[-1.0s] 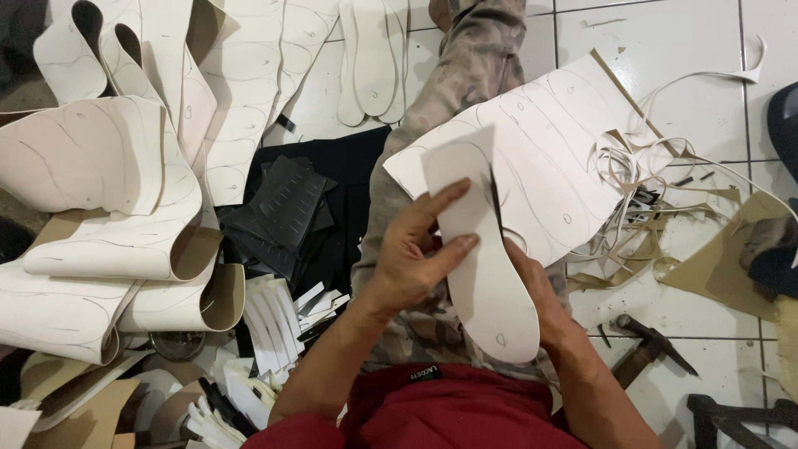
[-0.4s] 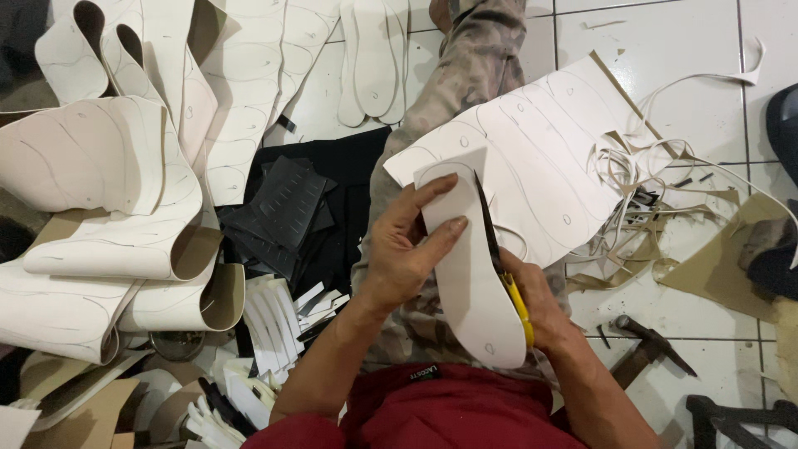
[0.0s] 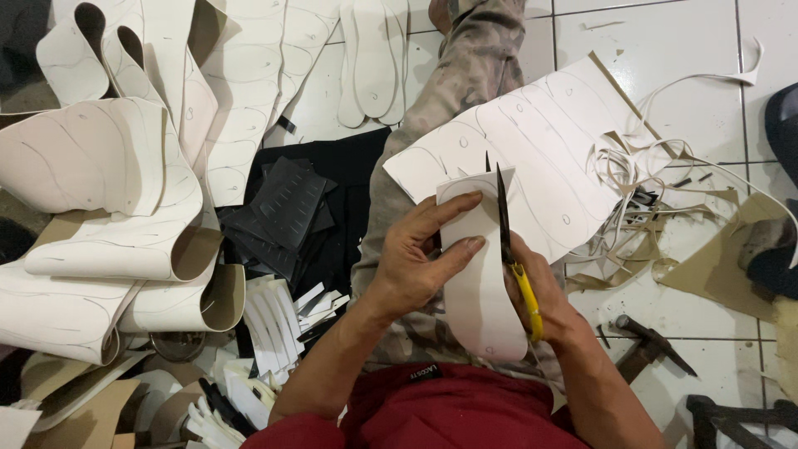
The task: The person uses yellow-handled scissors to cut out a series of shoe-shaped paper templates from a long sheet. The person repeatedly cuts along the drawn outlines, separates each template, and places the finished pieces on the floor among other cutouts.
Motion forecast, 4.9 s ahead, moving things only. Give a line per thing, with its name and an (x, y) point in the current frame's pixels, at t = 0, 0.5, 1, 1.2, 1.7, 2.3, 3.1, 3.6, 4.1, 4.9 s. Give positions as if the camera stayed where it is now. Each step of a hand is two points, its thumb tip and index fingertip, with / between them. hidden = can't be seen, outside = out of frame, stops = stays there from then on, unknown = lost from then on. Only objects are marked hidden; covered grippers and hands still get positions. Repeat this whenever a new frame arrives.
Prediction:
white shoe-shaped paper template: (476, 268) (459, 278) (435, 282) (425, 282) (419, 262) (380, 251) (383, 225) (400, 190) (396, 188) (387, 171)
yellow-handled scissors: (511, 259) (516, 256) (522, 262) (523, 264) (521, 261) (501, 257) (514, 258) (494, 255) (505, 249) (510, 252)
left hand: (478, 240)/(474, 195) (471, 249)/(473, 199) (459, 249)/(469, 215) (451, 249)/(465, 219) (401, 192)/(435, 155) (452, 207)/(466, 216) (462, 213)/(473, 235) (466, 198)/(457, 182) (480, 213)/(478, 212) (457, 218)/(456, 214)
right hand: (504, 266)/(483, 241) (507, 269)/(501, 278) (516, 276)/(517, 282) (517, 283)/(525, 285) (517, 277)/(520, 290) (488, 274)/(477, 273) (506, 270)/(498, 282) (485, 270)/(473, 278) (497, 262)/(483, 264) (506, 273)/(509, 278)

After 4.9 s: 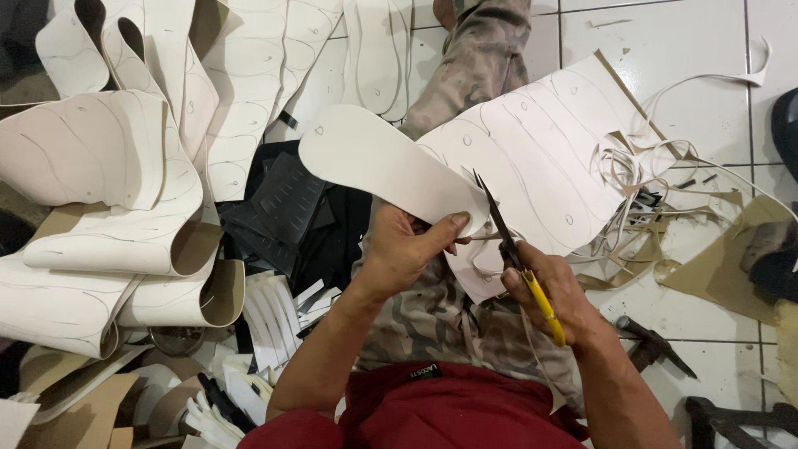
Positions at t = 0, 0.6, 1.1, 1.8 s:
white shoe-shaped paper template: (390, 168) (399, 166) (403, 163) (336, 85)
yellow-handled scissors: (512, 252) (517, 257) (520, 262) (565, 235)
left hand: (461, 217)/(459, 214) (460, 222)/(459, 199) (459, 228)/(459, 203) (357, 131)/(328, 78)
right hand: (508, 273)/(511, 278) (513, 279)/(524, 286) (515, 282)/(528, 293) (553, 238)/(533, 264)

